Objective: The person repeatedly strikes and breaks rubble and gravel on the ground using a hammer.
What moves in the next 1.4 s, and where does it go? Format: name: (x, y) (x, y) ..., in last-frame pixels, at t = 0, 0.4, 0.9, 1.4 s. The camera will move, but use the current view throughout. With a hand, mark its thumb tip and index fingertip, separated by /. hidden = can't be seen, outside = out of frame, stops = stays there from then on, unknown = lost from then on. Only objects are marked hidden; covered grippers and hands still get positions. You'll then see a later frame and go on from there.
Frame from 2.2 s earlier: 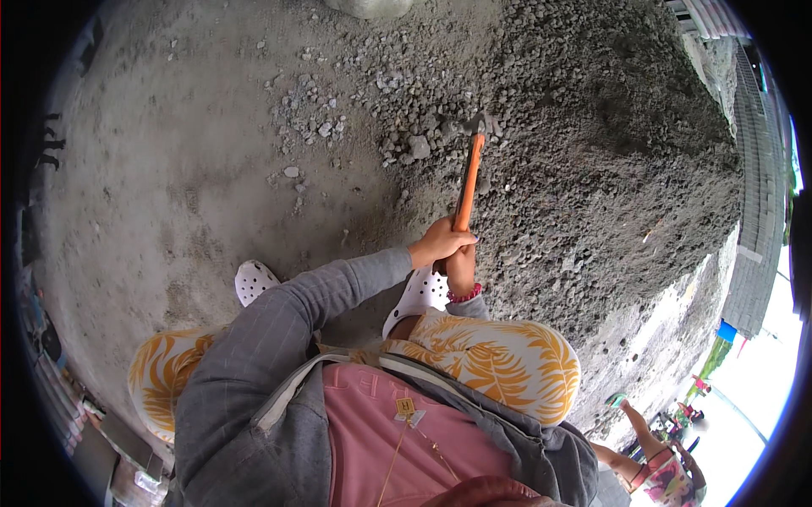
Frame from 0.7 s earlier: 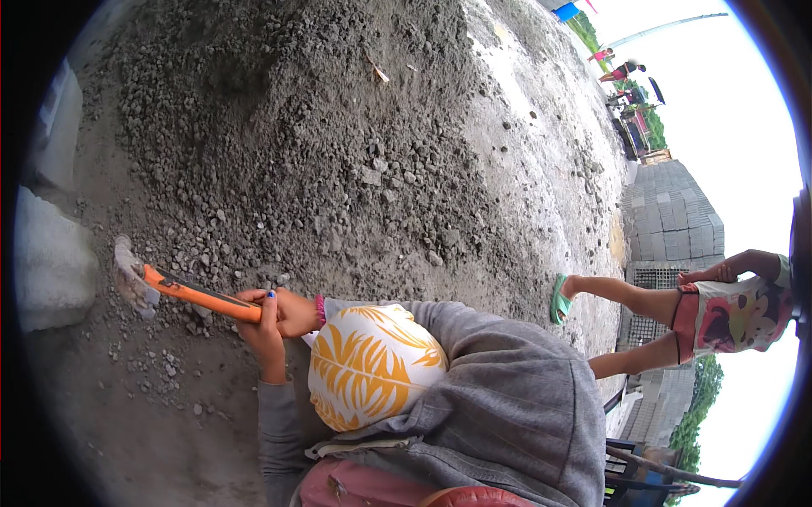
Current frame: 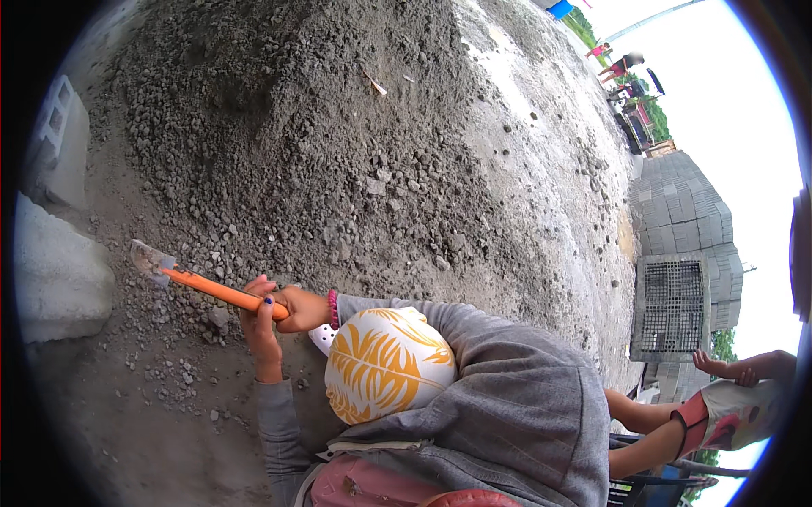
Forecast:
orange-handled claw hammer: (206, 286) (228, 279) (343, 286) (314, 272)
left hand: (271, 300)/(269, 285) (295, 283)/(303, 260) (377, 305)/(381, 303) (359, 293)/(365, 288)
right hand: (279, 327)/(264, 315) (300, 311)/(301, 296) (376, 318)/(369, 308) (352, 311)/(350, 299)

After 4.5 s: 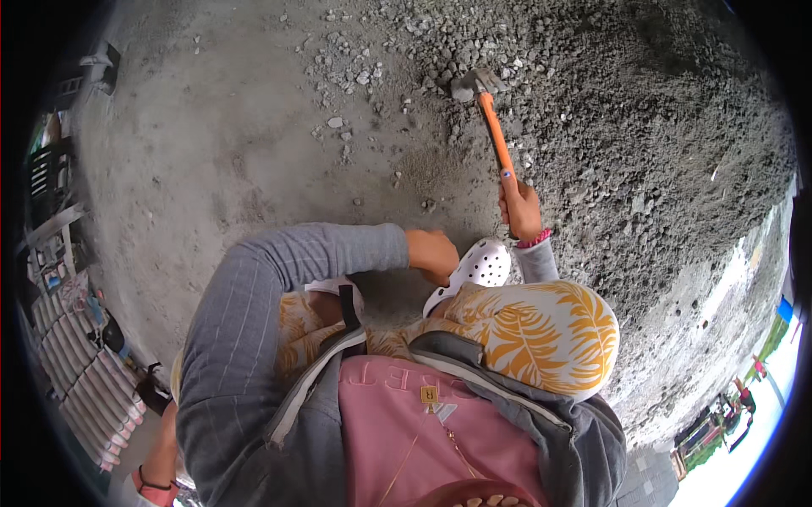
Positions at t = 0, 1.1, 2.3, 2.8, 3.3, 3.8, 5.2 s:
orange-handled claw hammer: (495, 133) (593, 109) (630, 61) (498, 60) (461, 101) (523, 104) (534, 228)
left hand: (442, 283)/(434, 269) (497, 248)/(481, 235) (480, 246)/(460, 237) (485, 244)/(468, 233) (480, 240)/(461, 233) (494, 248)/(474, 235) (493, 291)/(490, 277)
right hand: (505, 170)/(500, 194) (550, 165)/(535, 162) (598, 126)/(554, 119) (514, 110)/(501, 135) (477, 134)/(479, 158) (515, 163)/(508, 175) (529, 261)/(528, 279)

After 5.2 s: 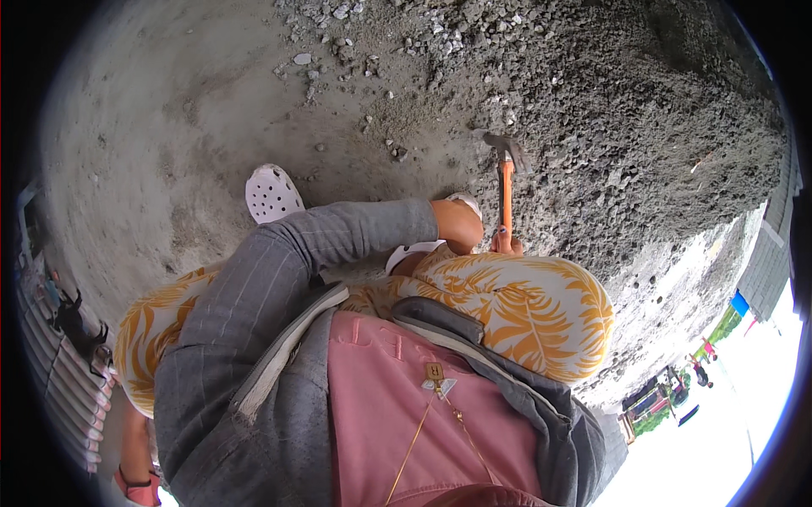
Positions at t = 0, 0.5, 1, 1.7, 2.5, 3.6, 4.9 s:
orange-handled claw hammer: (506, 193) (533, 209) (540, 214) (556, 99) (506, 104) (491, 85) (513, 89)
left hand: (463, 255)/(460, 240) (458, 254)/(455, 246) (458, 258)/(451, 244) (466, 232)/(459, 221) (450, 214)/(437, 201) (453, 217)/(439, 203) (458, 218)/(442, 203)
right hand: (499, 226)/(496, 243) (513, 243)/(504, 247) (520, 243)/(506, 250) (534, 142)/(515, 153) (506, 139)/(490, 162) (499, 123)/(486, 138) (521, 114)/(500, 133)

